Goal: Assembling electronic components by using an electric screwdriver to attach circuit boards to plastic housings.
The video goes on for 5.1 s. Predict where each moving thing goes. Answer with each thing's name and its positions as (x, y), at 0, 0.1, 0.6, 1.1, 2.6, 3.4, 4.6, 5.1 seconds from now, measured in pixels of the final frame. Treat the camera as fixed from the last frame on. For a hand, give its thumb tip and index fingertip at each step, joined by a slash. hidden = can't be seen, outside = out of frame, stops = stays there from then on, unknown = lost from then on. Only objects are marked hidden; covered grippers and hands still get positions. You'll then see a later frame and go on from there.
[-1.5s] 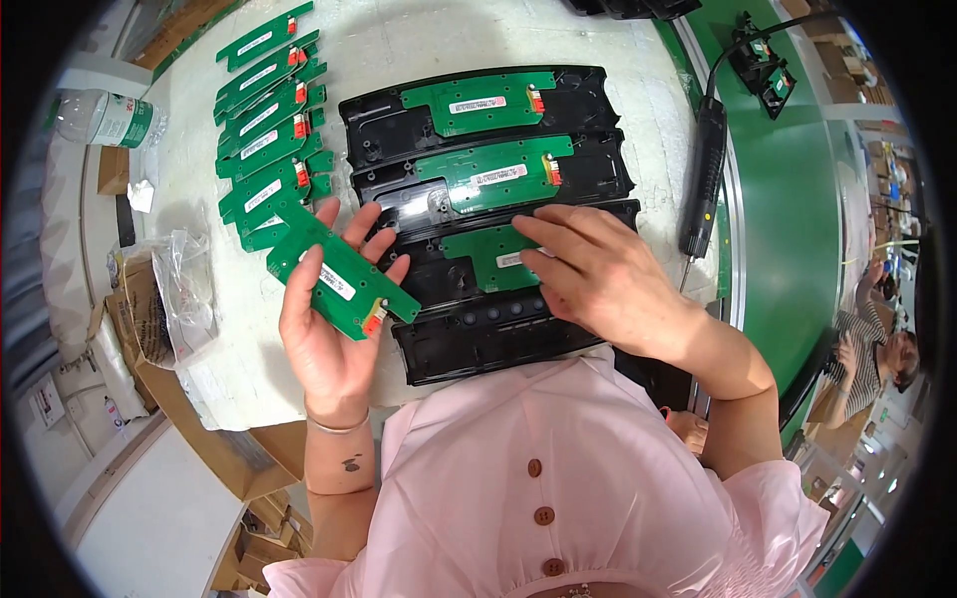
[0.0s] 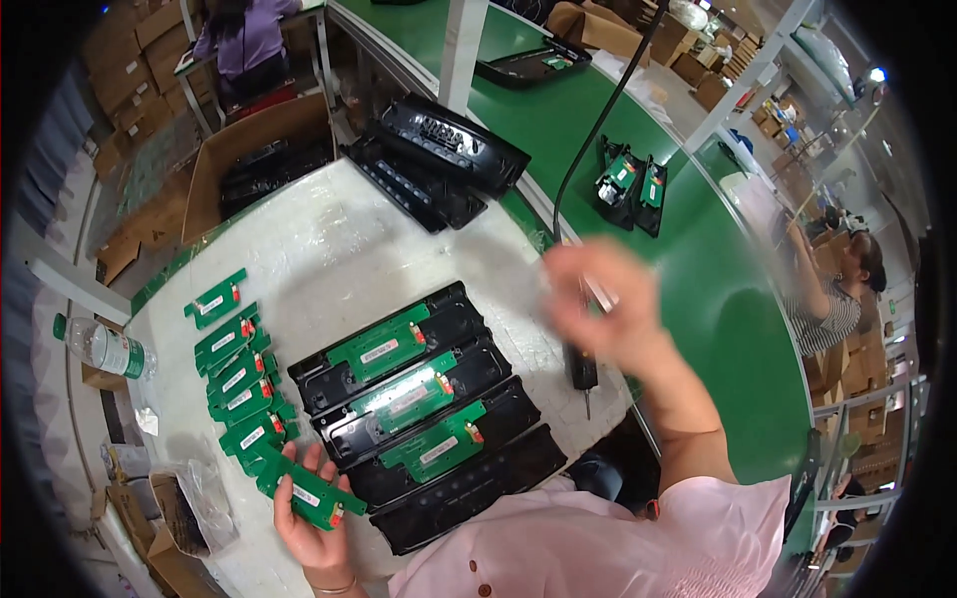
green circuit board: (305, 495) (299, 494) (295, 452) (307, 434) (371, 445) (465, 487) stops
large U-shaped black plastic panel: (534, 64) (534, 64) (541, 66) (577, 67) hidden hidden hidden hidden
left hand: (284, 478)/(289, 443) (277, 475)/(280, 440) (274, 433)/(291, 411) (282, 412)/(301, 383) (323, 483)/(298, 416) (445, 520)/(429, 508) (374, 503)/(359, 492) (423, 475)/(402, 446)
right hand: (562, 295)/(562, 274) (632, 158)/(632, 151) (526, 100)/(526, 75) (543, 102)/(543, 100) (426, 463)/(399, 433) (518, 480)/(499, 463) (532, 396)/(527, 377) (490, 434)/(470, 419)

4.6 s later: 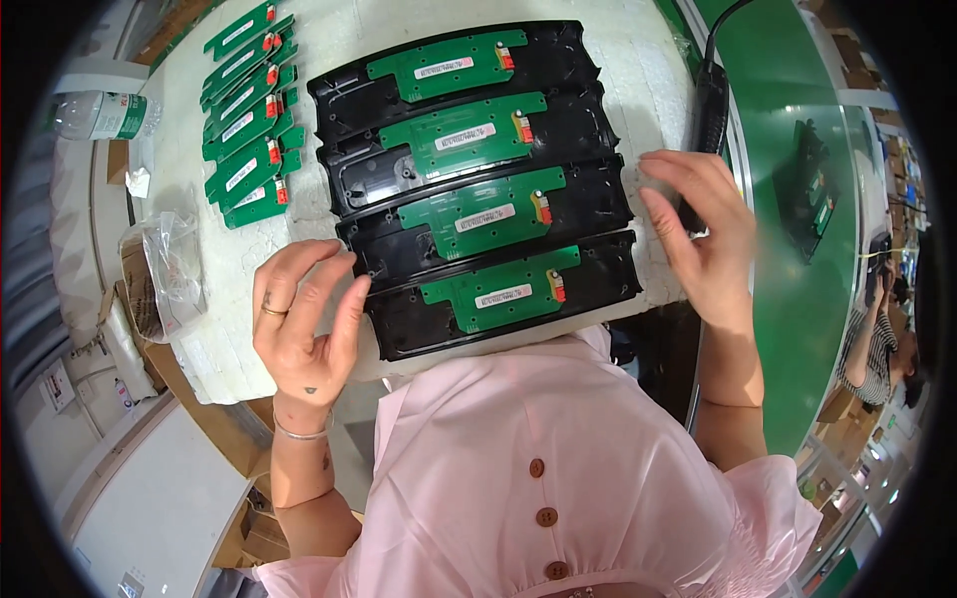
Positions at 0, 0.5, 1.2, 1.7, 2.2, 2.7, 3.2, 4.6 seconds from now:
black electric screwdriver: (707, 138) (707, 138) (707, 138) (707, 138) (702, 157) (793, 155) (777, 148) (789, 85)
handful of small black screws: hidden hidden hidden hidden (157, 262) (136, 278) (384, 182) (472, 122)
left hand: (373, 286)/(355, 265) (452, 261)/(437, 212) (293, 229)/(272, 202) (159, 256)/(156, 247) (151, 256)/(152, 241) (121, 267)/(113, 248) (369, 143)/(393, 144) (470, 64)/(503, 81)
right hand: (640, 204)/(647, 173) (562, 234)/(545, 201) (608, 179)/(608, 131) (702, 116)/(705, 85) (698, 113)/(733, 83) (795, 131)/(797, 95) (730, 129)/(755, 96) unknown

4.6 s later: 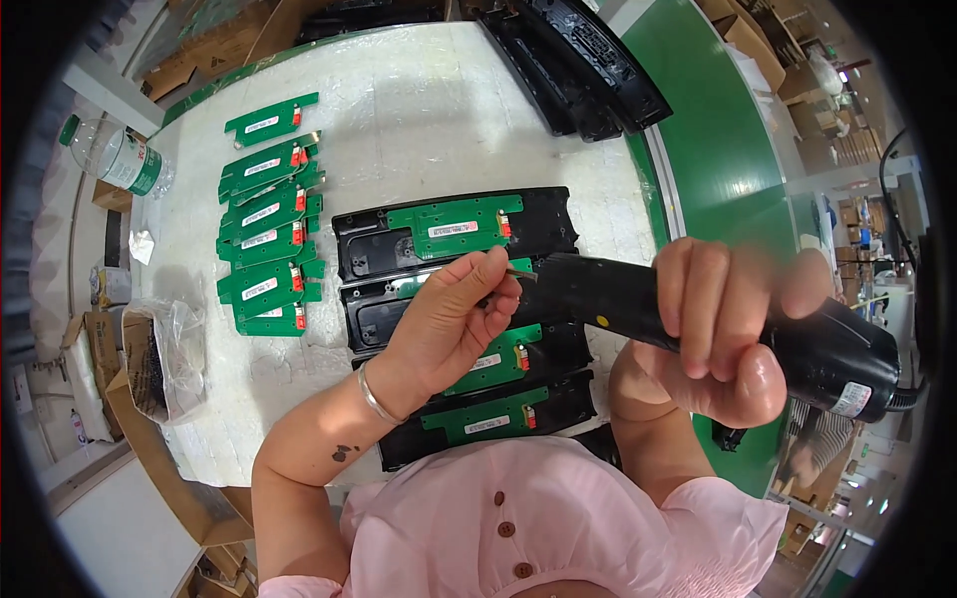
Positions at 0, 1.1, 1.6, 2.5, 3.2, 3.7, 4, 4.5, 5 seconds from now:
black electric screwdriver: (710, 321) (536, 112) (555, 208) (533, 108) (503, 82) (552, 203) (438, 171) (446, 111) (400, 124)
handful of small black screws: (484, 300) hidden (469, 273) (485, 292) (472, 281) (461, 271) (457, 279) hidden hidden
left hand: (488, 252)/(510, 267) (491, 255)/(507, 251) (462, 232)/(480, 236) (488, 243)/(527, 252) (491, 252)/(506, 247) (458, 230)/(473, 231) (440, 233)/(482, 248) (445, 274)/(468, 273) (420, 257)/(437, 251)
right hand: (746, 347)/(785, 292) (504, 129)/(515, 122) (689, 262)/(716, 174) (557, 111)/(573, 68) (485, 107)/(493, 86) (704, 251)/(737, 163) (619, 208)/(637, 110) (460, 125)/(464, 95) (465, 138)/(469, 92)

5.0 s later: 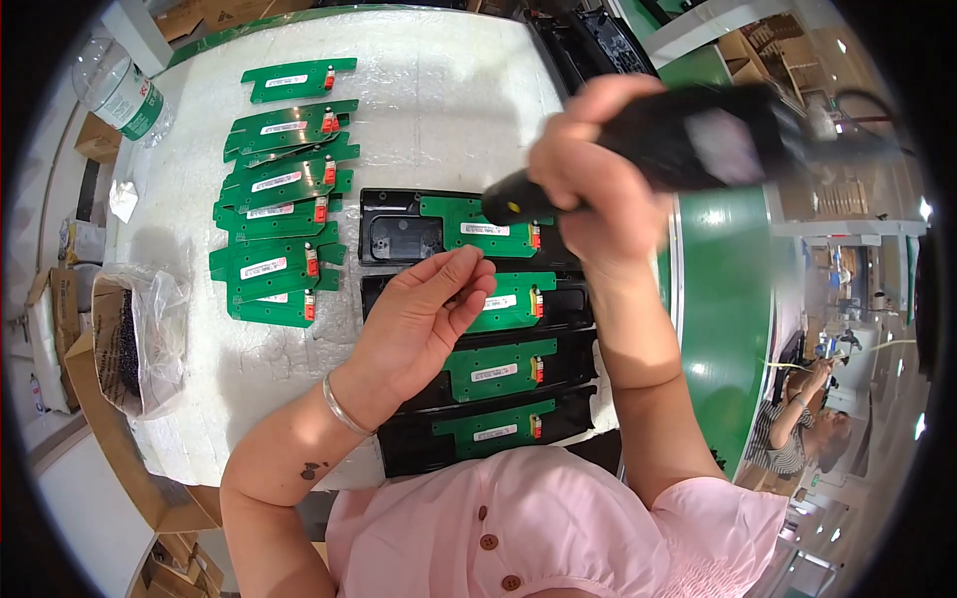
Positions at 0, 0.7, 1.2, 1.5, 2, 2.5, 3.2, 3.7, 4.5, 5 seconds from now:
black electric screwdriver: (650, 149) (704, 303) (641, 128) (607, 108) (689, 207) (662, 213) (524, 78) (710, 276) (620, 177) (622, 184)
handful of small black screws: hidden (459, 298) (481, 316) (477, 312) (470, 306) (463, 299) hidden hidden (490, 330) (480, 323)
left hand: (460, 257)/(477, 252) (458, 251)/(476, 259) (486, 272)/(523, 278) (499, 291)/(518, 283) (451, 252)/(468, 247) (446, 237)/(498, 256) (489, 271)/(503, 269) (442, 248)/(460, 244) (497, 291)/(523, 303) (486, 288)/(499, 279)
right hand: (582, 152)/(598, 108) (755, 352)/(788, 285) (587, 117)/(597, 86) (552, 103)/(558, 82) (689, 193)/(714, 113) (638, 204)/(657, 126) (435, 112)/(445, 81) (753, 326)/(830, 236) (552, 180)/(562, 129) (527, 195)/(553, 157)

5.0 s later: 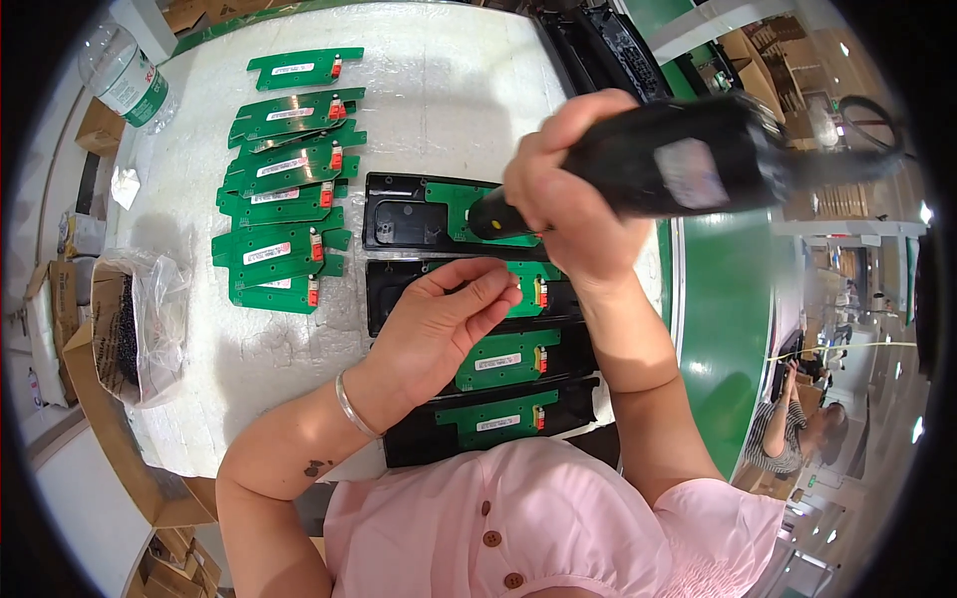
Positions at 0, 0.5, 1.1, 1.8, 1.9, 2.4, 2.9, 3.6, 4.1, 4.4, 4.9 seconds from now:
black electric screwdriver: (628, 169) (718, 323) (660, 195) (728, 324) (725, 328) (689, 193) (689, 192) (738, 321) (751, 348) (747, 200) (703, 171)
handful of small black screws: (484, 310) (473, 303) (498, 317) (498, 317) (498, 317) (497, 318) hidden hidden hidden (496, 333) hidden
left hand: (491, 276)/(503, 267) (466, 262)/(488, 263) (499, 286)/(519, 291) (481, 271)/(498, 264) (481, 272)/(501, 269) (503, 283)/(531, 285) (512, 296)/(524, 293) (435, 264)/(457, 263) (443, 291)/(470, 275) (501, 297)/(528, 300) (506, 313)/(517, 306)
right hand: (535, 179)/(561, 141) (754, 369)/(797, 307) (611, 181)/(626, 146) (760, 371)/(794, 324) (758, 376)/(794, 328) (660, 176)/(674, 142) (630, 183)/(641, 162) (700, 358)/(728, 302) (703, 379)/(721, 336) (709, 176)/(720, 154) (663, 153)/(671, 133)

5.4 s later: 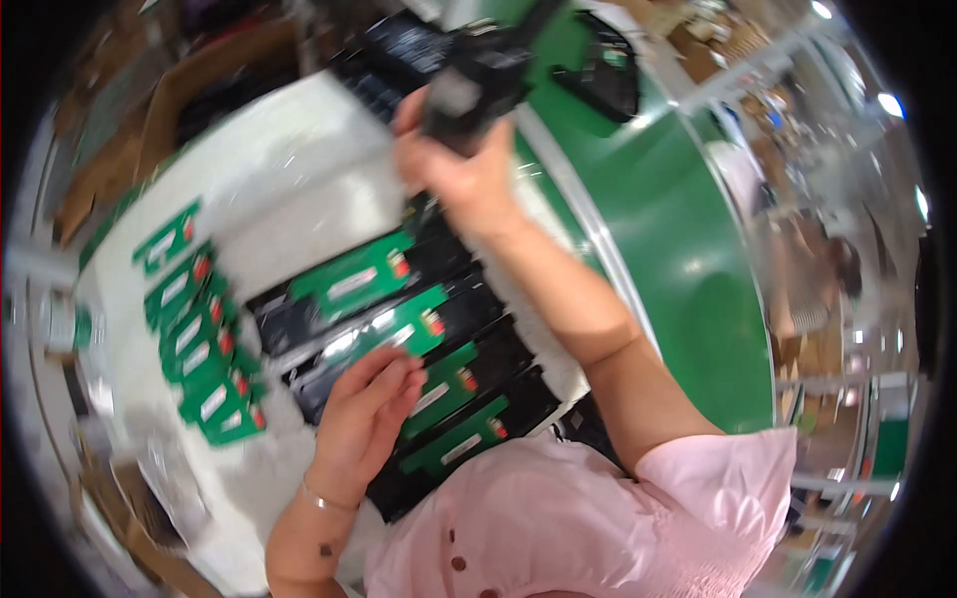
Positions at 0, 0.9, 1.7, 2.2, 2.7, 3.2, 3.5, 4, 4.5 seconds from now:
black electric screwdriver: (461, 112) (533, 305) (503, 273) (486, 306) (518, 387) (591, 462) (501, 243) (467, 240) (579, 439)
left hand: (385, 369)/(396, 351) (313, 344)/(321, 341) (344, 404)/(353, 387) (337, 414)/(345, 397) (373, 409)/(385, 398) (404, 391)/(439, 384) (430, 409)/(456, 388) (404, 402)/(415, 386) (391, 388)/(409, 380)
right hand: (400, 150)/(407, 130) (486, 423)/(486, 345) (425, 310)/(422, 260) (408, 344)/(410, 304) (470, 410)/(482, 355) (612, 498)/(660, 442) (438, 271)/(433, 226) (405, 280)/(408, 249) (627, 490)/(670, 424)

